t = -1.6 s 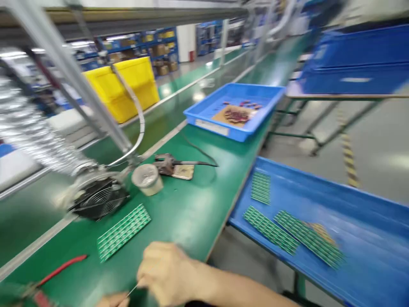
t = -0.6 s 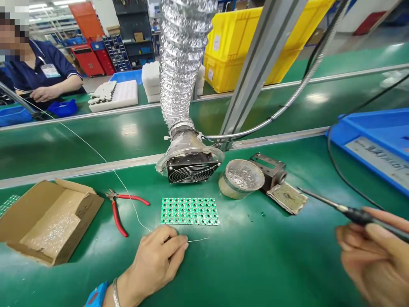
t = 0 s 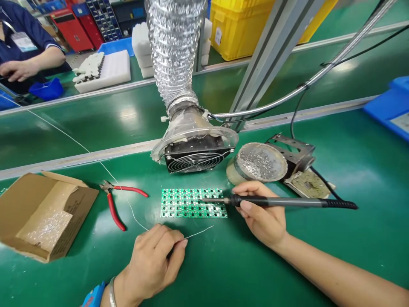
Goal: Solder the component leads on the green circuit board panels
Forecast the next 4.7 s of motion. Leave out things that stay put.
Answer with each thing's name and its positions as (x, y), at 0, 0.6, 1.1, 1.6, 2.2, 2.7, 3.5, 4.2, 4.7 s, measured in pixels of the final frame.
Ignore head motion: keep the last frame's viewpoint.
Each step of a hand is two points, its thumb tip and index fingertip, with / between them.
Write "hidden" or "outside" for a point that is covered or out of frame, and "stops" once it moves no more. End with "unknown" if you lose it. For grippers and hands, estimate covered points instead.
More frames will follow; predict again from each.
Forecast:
soldering iron: (272, 201) (266, 198) (269, 202) (275, 207) (271, 211) (270, 210) (273, 207) (270, 207) (271, 204)
thin silver solder wire: (102, 165) (105, 167) (94, 170) (96, 165) (99, 164) (101, 164) (104, 161) (103, 160) (107, 161)
left hand: (180, 240)/(182, 242) (173, 236)/(175, 241) (170, 222)/(171, 223) (167, 216)/(167, 216) (173, 232)/(174, 235) (173, 231)/(174, 233) (179, 232)/(180, 235) (178, 228)/(179, 234) (182, 229)/(184, 230)
right hand: (241, 202)/(236, 194) (237, 196)/(233, 190) (236, 200)/(233, 193) (240, 202)/(237, 196) (234, 211)/(230, 206) (230, 208)/(227, 207) (236, 207)/(232, 205) (232, 207)/(229, 206) (236, 205)/(232, 206)

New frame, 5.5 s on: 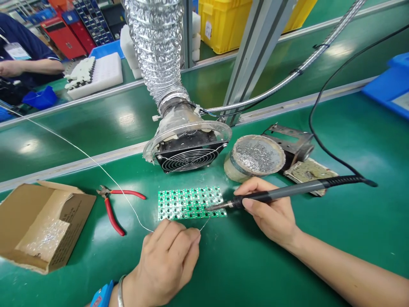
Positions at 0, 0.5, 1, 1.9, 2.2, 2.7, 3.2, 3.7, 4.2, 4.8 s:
soldering iron: (279, 193) (280, 192) (273, 193) (277, 192) (279, 193) (299, 191) (301, 195) (286, 198) (283, 194) (282, 193)
thin silver solder wire: (104, 170) (104, 174) (103, 175) (106, 172) (107, 170) (114, 170) (106, 173) stops
left hand: (192, 238)/(196, 235) (188, 232)/(192, 229) (185, 233)/(190, 230) (190, 230)/(196, 228) (191, 227)/(197, 226) (201, 234)/(206, 232) (188, 231)/(194, 229) (186, 229)/(191, 225) (184, 224)/(190, 219) (187, 223)/(191, 219)
right hand: (241, 198)/(237, 196) (243, 197)/(240, 195) (237, 200)/(234, 200) (241, 198)/(239, 199) (241, 198)/(240, 199) (261, 195)/(256, 192) (263, 196)/(257, 192) (246, 196)/(242, 190) stops

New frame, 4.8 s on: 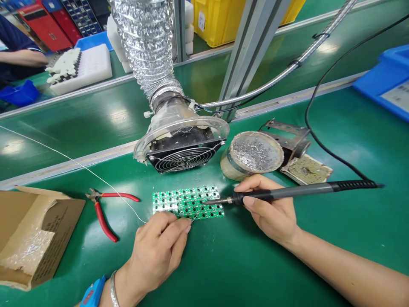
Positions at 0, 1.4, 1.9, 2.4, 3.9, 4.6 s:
soldering iron: (281, 193) (276, 193) (275, 194) (271, 196) (266, 200) (262, 198)
thin silver solder wire: (95, 174) (92, 173) (92, 169) (88, 171) (85, 169) (80, 172)
left hand: (183, 227)/(188, 222) (180, 226)/(185, 220) (183, 222)/(187, 217) (180, 225)/(185, 218) (178, 221)/(185, 212) (168, 224)/(176, 216)
right hand: (242, 197)/(238, 193) (236, 196)/(232, 195) (234, 197)/(231, 195) (232, 198)/(228, 196) (226, 201)/(222, 197) (224, 201)/(220, 197)

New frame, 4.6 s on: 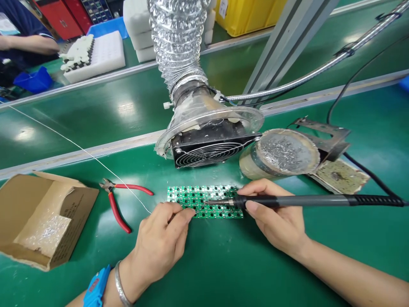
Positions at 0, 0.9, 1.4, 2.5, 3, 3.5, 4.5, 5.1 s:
soldering iron: (293, 200) (288, 203) (292, 205) (286, 204) (285, 207) (282, 207) (272, 202) (268, 206)
thin silver solder wire: (97, 159) (96, 160) (93, 160) (88, 166) (86, 168) (87, 163) (83, 163) (78, 168)
left hand: (183, 219)/(192, 211) (181, 217)/(189, 209) (179, 215)/(187, 208) (178, 218)/(183, 214) (175, 219)/(180, 215) (178, 218)/(183, 213) (175, 215)/(180, 210) (168, 221)/(177, 209)
right hand: (246, 200)/(241, 196) (239, 201)/(236, 198) (243, 201)/(239, 197) (237, 201)/(234, 198) (236, 204)/(233, 201) (235, 205)/(233, 201) (227, 202)/(223, 199) (223, 205)/(221, 201)

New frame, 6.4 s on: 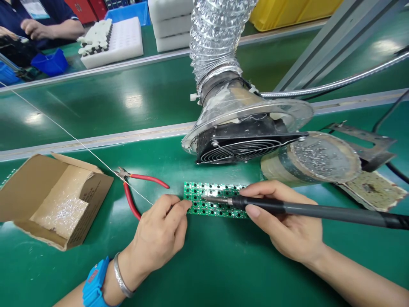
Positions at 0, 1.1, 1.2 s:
soldering iron: (302, 210) (287, 204) (287, 203)
thin silver solder wire: (95, 154) (88, 167) (89, 167)
right hand: (245, 204)/(243, 199) (238, 200)/(233, 198) (238, 200)/(234, 198)

